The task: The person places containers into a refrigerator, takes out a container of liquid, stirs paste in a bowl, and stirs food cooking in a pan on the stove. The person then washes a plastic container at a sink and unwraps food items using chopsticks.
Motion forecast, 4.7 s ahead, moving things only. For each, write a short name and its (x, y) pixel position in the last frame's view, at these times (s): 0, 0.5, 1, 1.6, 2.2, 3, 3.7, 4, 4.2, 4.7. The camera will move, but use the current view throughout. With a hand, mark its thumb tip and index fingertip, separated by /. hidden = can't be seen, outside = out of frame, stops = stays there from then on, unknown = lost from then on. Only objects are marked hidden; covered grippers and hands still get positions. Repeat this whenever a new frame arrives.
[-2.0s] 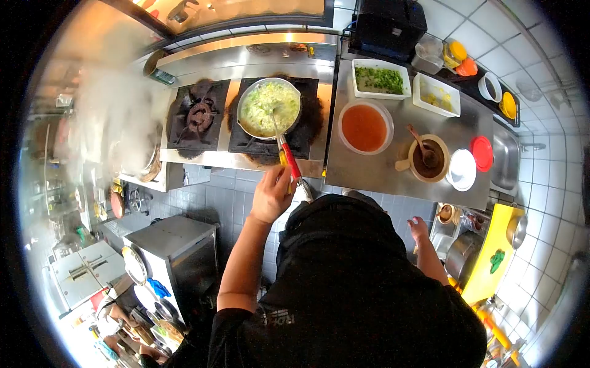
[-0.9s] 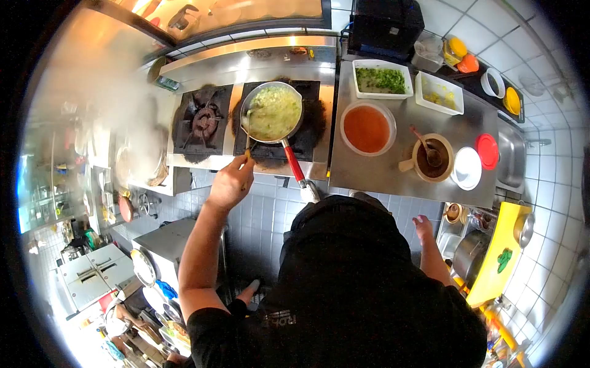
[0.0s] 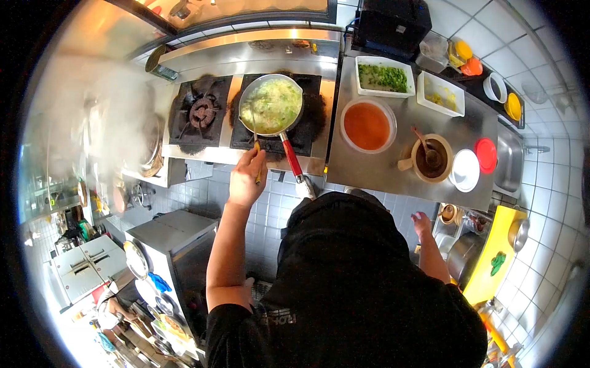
metal ladle with yellow handle: (255, 138) (250, 139) (230, 138) (264, 132) (252, 137) (263, 133) (255, 141) (238, 132) (233, 137) (281, 150)
left hand: (262, 163)/(263, 152) (221, 161)/(227, 153) (224, 172)/(226, 162) (269, 165)/(272, 152) (225, 160)/(231, 153) (269, 163)/(272, 149) (232, 160)/(237, 152) (223, 169)/(226, 158) (238, 172)/(237, 159) (276, 187)/(281, 172)
right hand: (411, 215)/(417, 213) (411, 217)/(416, 214) (408, 215)/(414, 211) (405, 217)/(410, 214) (384, 224)/(374, 231) (391, 223)/(381, 225) (383, 228)/(380, 224) (387, 224)/(378, 225) (387, 223)/(378, 224) (391, 233)/(385, 232)

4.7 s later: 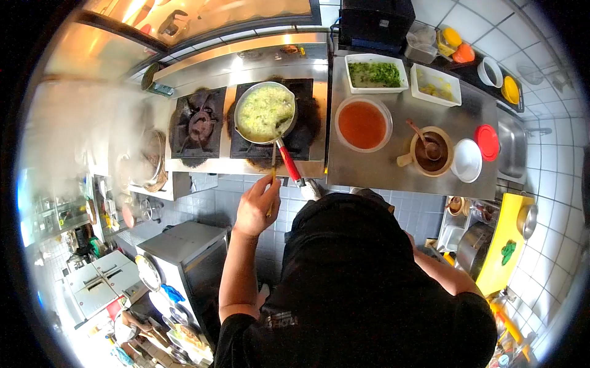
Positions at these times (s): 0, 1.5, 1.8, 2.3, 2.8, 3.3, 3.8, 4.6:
metal ladle with yellow handle: (275, 158) (279, 148) (271, 131) (252, 148) (249, 156) (259, 147) (271, 162) (260, 148)
left hand: (273, 194)/(277, 179) (281, 188)/(284, 174) (274, 165)/(280, 150) (263, 182)/(264, 169) (242, 169)/(244, 163) (268, 183)/(269, 169) (272, 194)/(274, 182) (267, 171)/(266, 161)

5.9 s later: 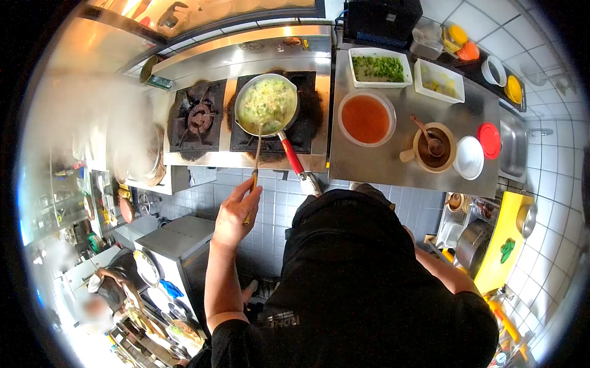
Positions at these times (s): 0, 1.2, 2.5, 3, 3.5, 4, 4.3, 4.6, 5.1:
metal ladle with yellow handle: (257, 161) (264, 154) (279, 135) (258, 141) (245, 146) (259, 146) (269, 159) (281, 135) (261, 140)
left hand: (256, 199)/(261, 187) (273, 174)/(272, 164) (281, 163)/(283, 150) (269, 164)/(269, 151) (248, 167)/(247, 158) (261, 167)/(262, 157) (268, 187)/(271, 176) (284, 167)/(288, 151) (277, 166)/(276, 160)

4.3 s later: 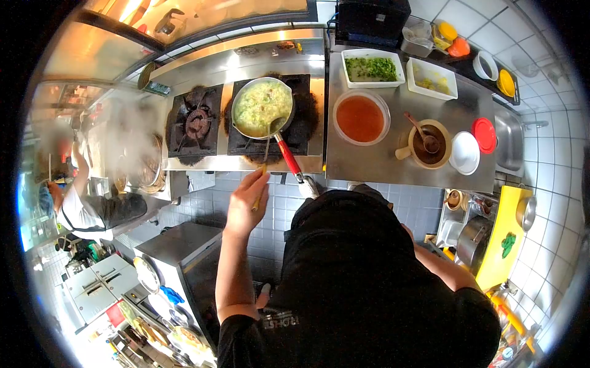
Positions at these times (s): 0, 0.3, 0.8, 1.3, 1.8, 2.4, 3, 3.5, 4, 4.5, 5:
metal ladle with yellow handle: (265, 158) (277, 135) (257, 140) (267, 161) (268, 158) (247, 148) (353, 147) (358, 141) (344, 136) (266, 132) (263, 126)
left hand: (265, 186)/(268, 174) (281, 166)/(284, 150) (274, 166)/(272, 160) (283, 195)/(281, 185) (292, 196)/(287, 186) (256, 196)/(249, 178) (349, 174)/(355, 163) (352, 162)/(355, 153) (324, 147)/(326, 143) (248, 159)/(251, 151) (262, 164)/(270, 152)

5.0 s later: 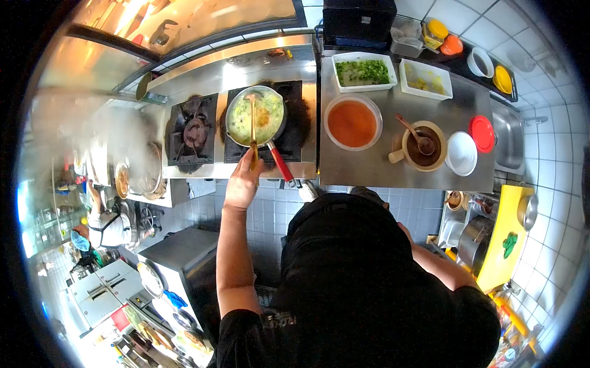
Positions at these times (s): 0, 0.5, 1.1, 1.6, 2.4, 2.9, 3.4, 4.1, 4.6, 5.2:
metal ladle with yellow handle: (254, 136) (242, 155) (259, 135) (256, 169) (248, 146) (248, 146) (254, 164) (256, 136) (252, 157) (263, 141)
left hand: (255, 173)/(261, 161) (248, 174)/(246, 166) (265, 169)/(269, 158) (255, 203)/(256, 191) (260, 178)/(262, 168) (258, 170)/(258, 161) (261, 197)/(263, 185) (262, 163)/(266, 151) (259, 177)/(258, 168) (292, 180)/(283, 160)
right hand: (392, 224)/(385, 226) (390, 226)/(384, 228) (388, 227)/(384, 230) (387, 230)/(384, 232) (388, 231)/(386, 232) (385, 232)/(386, 229) (385, 229)/(384, 228) (386, 230)/(387, 228) (388, 228)/(388, 228) (406, 210)/(409, 208)

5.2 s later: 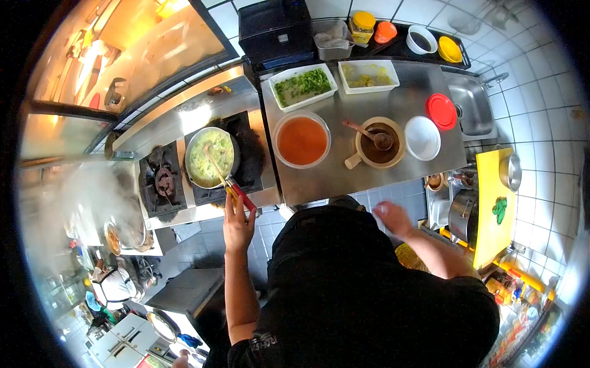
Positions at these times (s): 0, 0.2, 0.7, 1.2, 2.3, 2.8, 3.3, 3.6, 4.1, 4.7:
white rectangular container with yellow residue: (369, 76) (369, 76) (371, 75) (454, 101) (492, 121) (486, 105) (482, 97) (484, 100) (478, 97) (477, 92)
left hand: (254, 211)/(240, 196) (257, 212)/(238, 195) (299, 269)/(285, 263) (342, 272)/(331, 264) (487, 133)/(478, 126) (480, 107)/(474, 106) (474, 96)/(470, 97) (477, 97)/(472, 95) (470, 94)/(465, 91) (469, 94)/(467, 97)
right hand: (375, 211)/(378, 207) (401, 133)/(399, 131) (384, 81)/(381, 83) (469, 110)/(466, 110) (504, 121)/(497, 126) (491, 93)/(491, 91) (495, 90)/(494, 88) (479, 91)/(477, 91) (485, 88)/(483, 88) (494, 89)/(492, 92)

